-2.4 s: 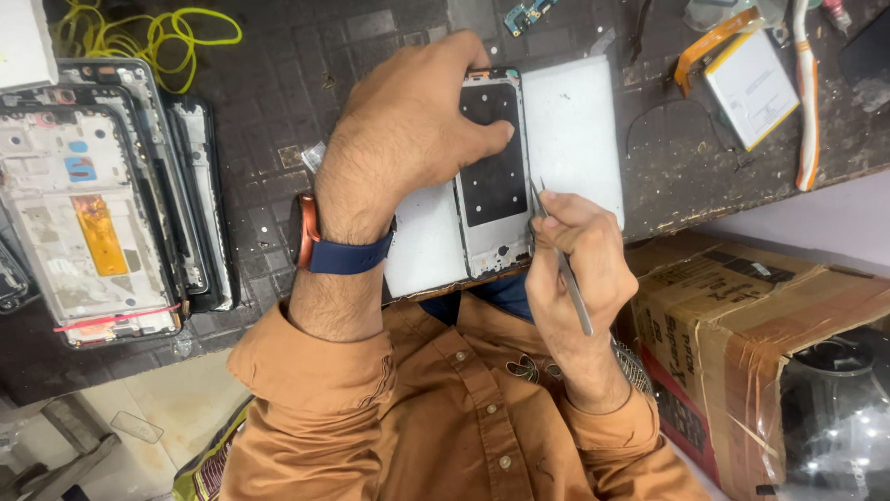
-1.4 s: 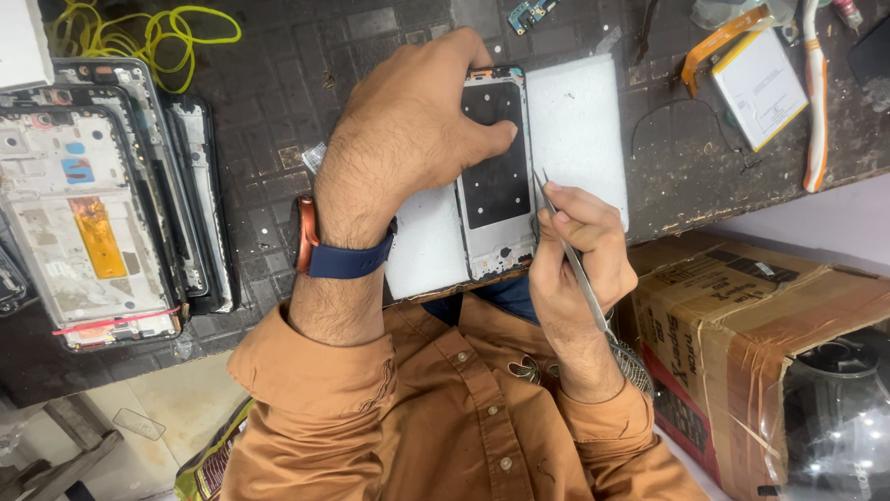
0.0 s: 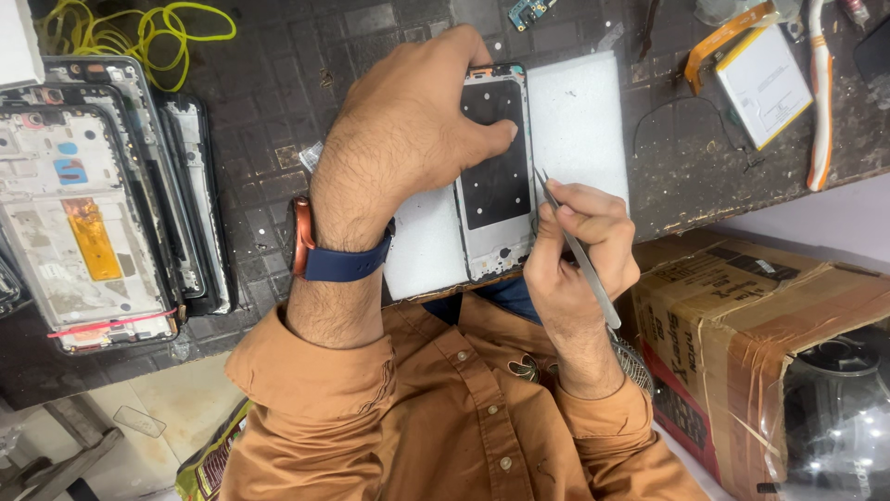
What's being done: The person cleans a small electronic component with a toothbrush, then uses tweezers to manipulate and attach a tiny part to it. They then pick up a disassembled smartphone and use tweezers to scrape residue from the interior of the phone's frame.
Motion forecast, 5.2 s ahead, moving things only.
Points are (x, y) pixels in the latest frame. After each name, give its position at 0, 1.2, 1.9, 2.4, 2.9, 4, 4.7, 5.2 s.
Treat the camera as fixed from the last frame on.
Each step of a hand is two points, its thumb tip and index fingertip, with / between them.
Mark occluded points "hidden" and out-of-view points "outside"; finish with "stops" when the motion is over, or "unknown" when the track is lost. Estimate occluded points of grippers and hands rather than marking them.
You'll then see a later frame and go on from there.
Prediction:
phone frame with black pad: (495, 173) (496, 174) (491, 173) (491, 181) (490, 180) (442, 170) (492, 147) (488, 157)
metal tweezers: (576, 249) (608, 226) (632, 52) (623, 70) (600, 64) (727, 43) (716, 65) (682, 143)
left hand: (506, 131)/(476, 65) (504, 134)/(473, 61) (500, 133)/(472, 58) (500, 145)/(469, 70) (499, 146)/(469, 73) (395, 223)/(319, 172) (490, 201)/(462, 176) (471, 210)/(455, 186)
right hand: (547, 197)/(569, 218) (561, 178)/(580, 181) (557, 64)/(568, 58) (556, 73)/(560, 78) (549, 77)/(559, 87) (713, 64)/(696, 25) (636, 74)/(638, 57) (619, 143)/(616, 135)

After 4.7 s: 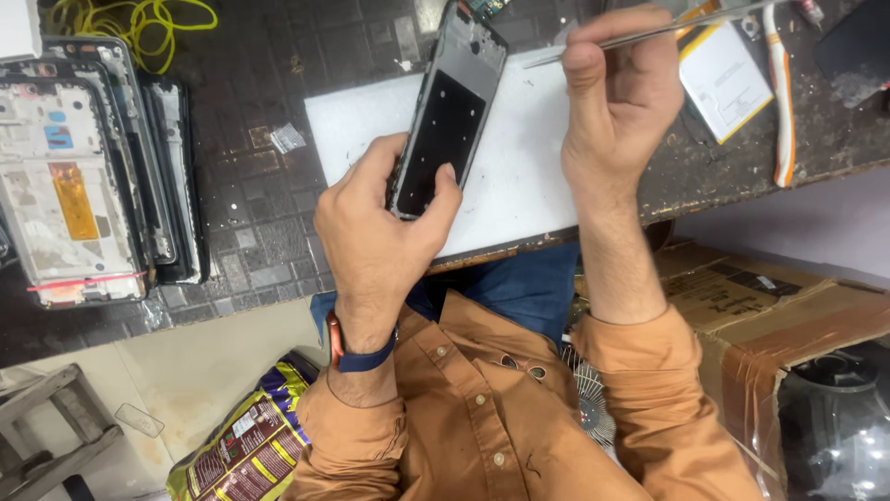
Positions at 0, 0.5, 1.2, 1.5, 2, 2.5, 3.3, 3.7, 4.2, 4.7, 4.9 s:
phone frame with black pad: (448, 111) (449, 125) (456, 128) stops
metal tweezers: (647, 33) (622, 107) (633, 92) (636, 94) (630, 89) (636, 87) (632, 101) (632, 107) (619, 110) stops
left hand: (446, 162)/(422, 140) (432, 174)/(418, 152) (441, 179)/(419, 158) (441, 179)/(419, 158) (440, 179)/(419, 158) (442, 180)/(418, 165) stops
right hand: (574, 42)/(581, 32) (563, 108)/(567, 105) (572, 100)/(579, 98) (573, 99)/(582, 97) (567, 98)/(568, 101) (568, 99)/(566, 101) (562, 108)/(565, 110) (562, 109)/(565, 118) (550, 116)/(554, 119) stops

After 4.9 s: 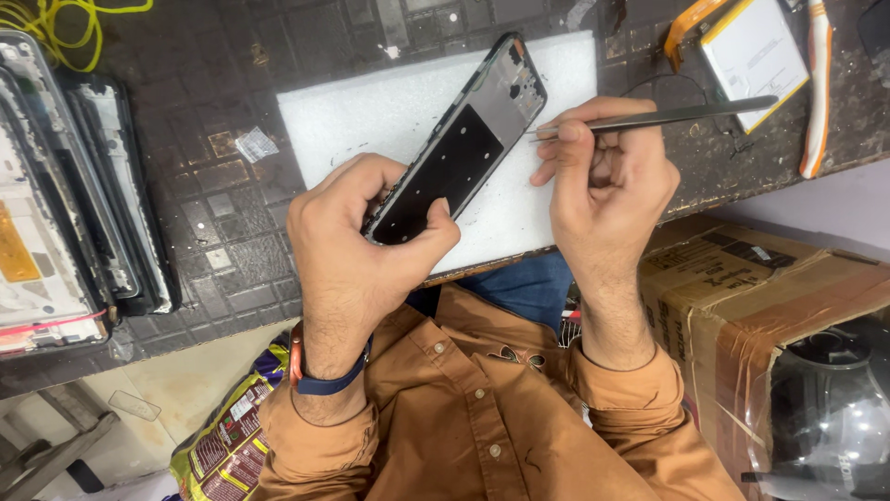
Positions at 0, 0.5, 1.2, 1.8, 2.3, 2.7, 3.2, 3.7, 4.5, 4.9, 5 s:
metal tweezers: (652, 118) (633, 111) (645, 119) (627, 113) (646, 121) (643, 119) (639, 121) (612, 150) (602, 140) (611, 143) (616, 145)
right hand: (571, 118)/(572, 125) (553, 125)/(557, 126) (561, 120)/(564, 122) (542, 133)/(545, 132) (555, 126)/(560, 125) (547, 126)/(555, 127) (545, 132)/(549, 136) (545, 156)/(546, 160) (533, 155)/(530, 160) (540, 151)/(535, 159) (540, 152)/(535, 155)

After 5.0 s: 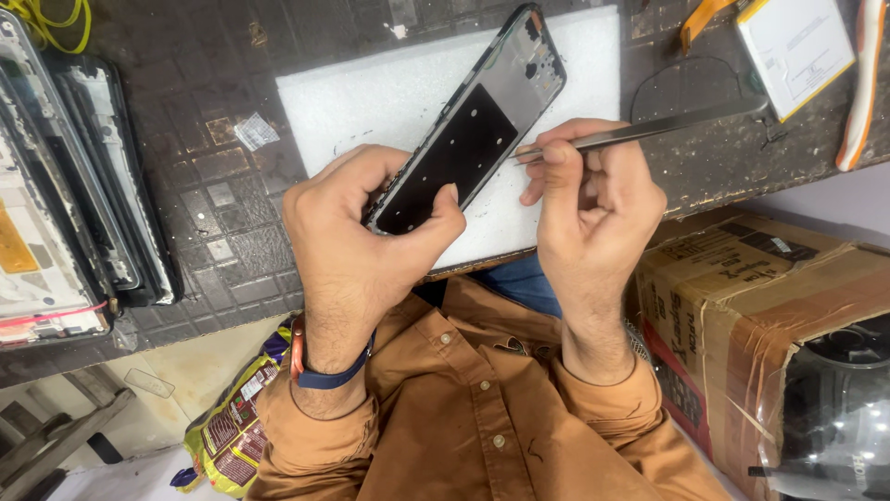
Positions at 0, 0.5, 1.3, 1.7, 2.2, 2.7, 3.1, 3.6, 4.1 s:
phone frame with black pad: (466, 122) (470, 123) (461, 134) (460, 123) (460, 118) (467, 114) (466, 109) (457, 107) (459, 107)
metal tweezers: (637, 131) (641, 125) (603, 152) (609, 159) (613, 158) (636, 168) (624, 203) (602, 179) (567, 156)
left hand: (447, 187)/(418, 175) (448, 190)/(419, 174) (446, 185)/(418, 164) (449, 183)/(419, 154) (450, 179)/(420, 154) (455, 176)/(424, 150) (454, 171)/(421, 142) stops
right hand: (554, 137)/(549, 140) (558, 137)/(550, 142) (538, 156)/(538, 151) (547, 160)/(546, 150) (555, 157)/(552, 145) (563, 164)/(576, 142) (554, 191)/(560, 173) (533, 177)/(539, 163) (529, 164)/(541, 147)

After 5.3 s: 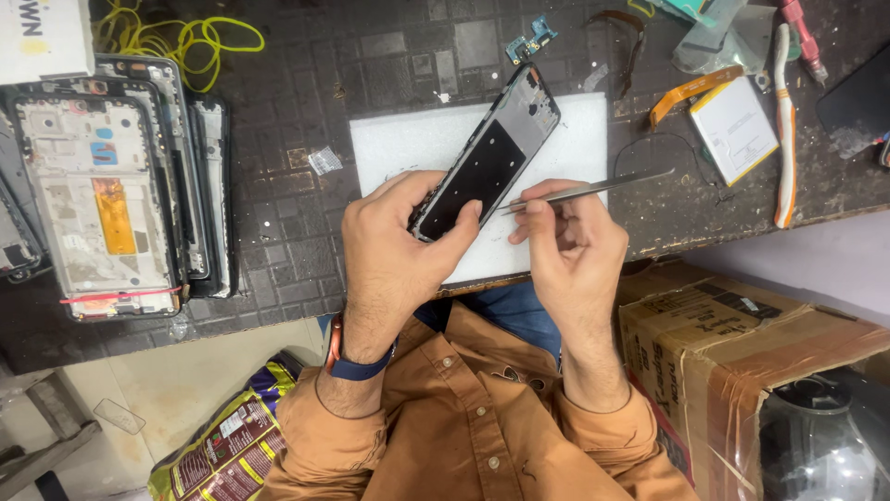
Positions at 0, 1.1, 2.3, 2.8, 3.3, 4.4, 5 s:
right hand: (535, 201)/(530, 194) (522, 204)/(520, 196) (538, 205)/(539, 199) (534, 205)/(537, 200) (524, 203)/(526, 196) (519, 207)/(514, 208) (539, 205)/(533, 203)

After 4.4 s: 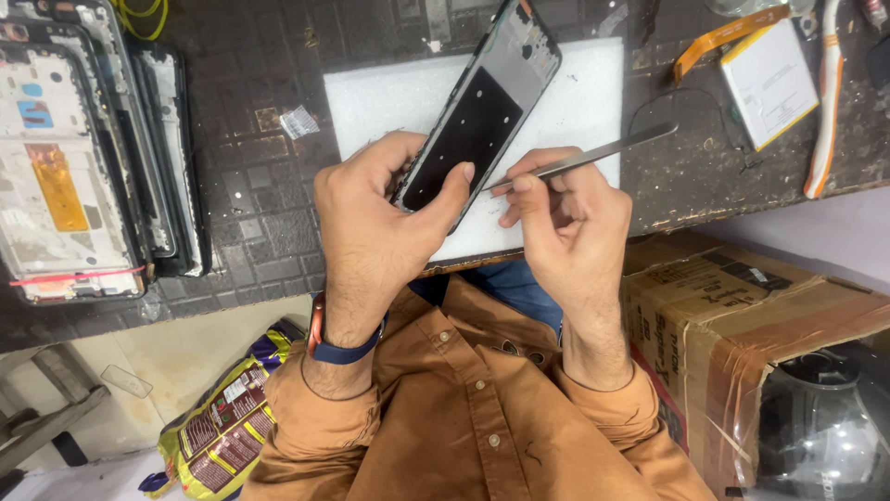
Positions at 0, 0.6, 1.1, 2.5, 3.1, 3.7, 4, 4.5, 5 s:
phone frame with black pad: (477, 109) (470, 107) (406, 109) (445, 108) stops
metal tweezers: (580, 159) (608, 155) (616, 173) (603, 274) (559, 273) (565, 272) (556, 274) (549, 280) (547, 276)
left hand: (463, 164)/(440, 153) (454, 162)/(432, 149) (441, 195)/(398, 164) (472, 140)/(458, 145) (473, 138)/(458, 143) (472, 141)/(458, 143) (473, 142)/(460, 142) (471, 142)/(460, 133) (472, 144)/(462, 134)
right hand: (519, 171)/(514, 172) (543, 169)/(536, 167) (555, 179)/(545, 171) (551, 215)/(565, 207) (519, 211)/(530, 215) (516, 216)/(533, 218) (519, 212)/(525, 217) (526, 214)/(519, 218) (526, 209)/(516, 209)

